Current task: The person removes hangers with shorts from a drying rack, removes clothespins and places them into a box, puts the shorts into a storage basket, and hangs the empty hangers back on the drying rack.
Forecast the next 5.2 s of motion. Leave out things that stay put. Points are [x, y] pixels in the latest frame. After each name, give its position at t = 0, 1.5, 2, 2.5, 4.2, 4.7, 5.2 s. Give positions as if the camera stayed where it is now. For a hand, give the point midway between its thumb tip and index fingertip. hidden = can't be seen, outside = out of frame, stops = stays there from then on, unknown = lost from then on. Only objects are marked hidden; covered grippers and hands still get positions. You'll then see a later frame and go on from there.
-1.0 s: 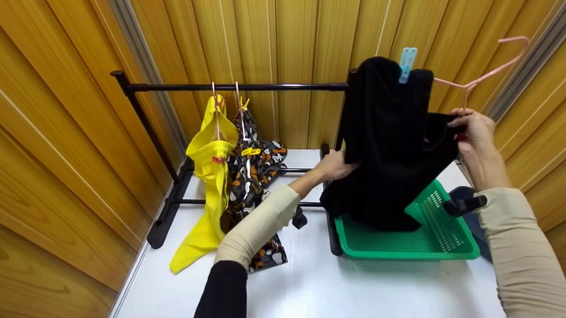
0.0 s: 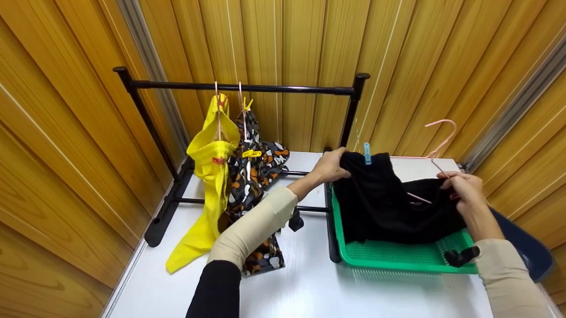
black shorts: [394, 203] [387, 219] stops
pink wire hanger: [430, 170] [389, 193] stops
red clothespin: [454, 196] [426, 204] [430, 208] [432, 208] hidden hidden hidden
light blue clothespin: [367, 153] [335, 188] stops
left hand: [354, 166] [329, 197] [328, 198] [327, 198] stops
right hand: [444, 184] [418, 208] [434, 213] [440, 213] unknown

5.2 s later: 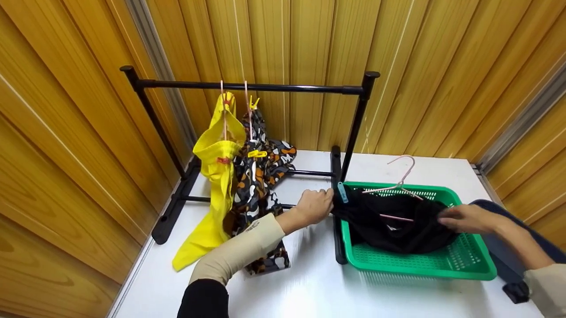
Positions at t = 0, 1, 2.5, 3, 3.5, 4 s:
light blue clothespin: [342, 192] [342, 192] [345, 196] [348, 193] [373, 160] [484, 126]
right hand: [447, 222] [352, 193] [348, 200] [351, 195] [377, 158] [494, 122]

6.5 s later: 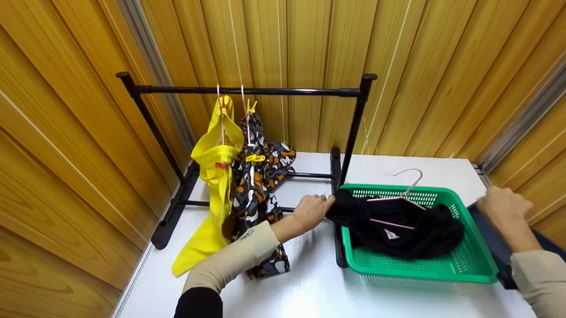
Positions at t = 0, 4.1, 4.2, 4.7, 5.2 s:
black shorts: [396, 226] [387, 215] [391, 217] [400, 224] [400, 226]
pink wire hanger: [402, 206] [481, 203] [482, 202] [476, 206] [474, 211]
left hand: [332, 207] [361, 173] [376, 177] [388, 240] [374, 239]

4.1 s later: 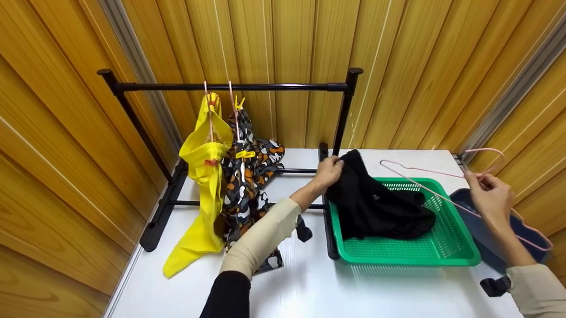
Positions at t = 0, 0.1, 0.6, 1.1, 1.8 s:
black shorts: [376, 206] [379, 208] [388, 214] [388, 216] [384, 217]
pink wire hanger: [463, 190] [464, 189] [459, 193] [456, 198] [410, 188]
left hand: [350, 166] [364, 170] [377, 231] [363, 230] [257, 46]
right hand: [473, 180] [474, 181] [465, 184] [458, 188] [410, 180]

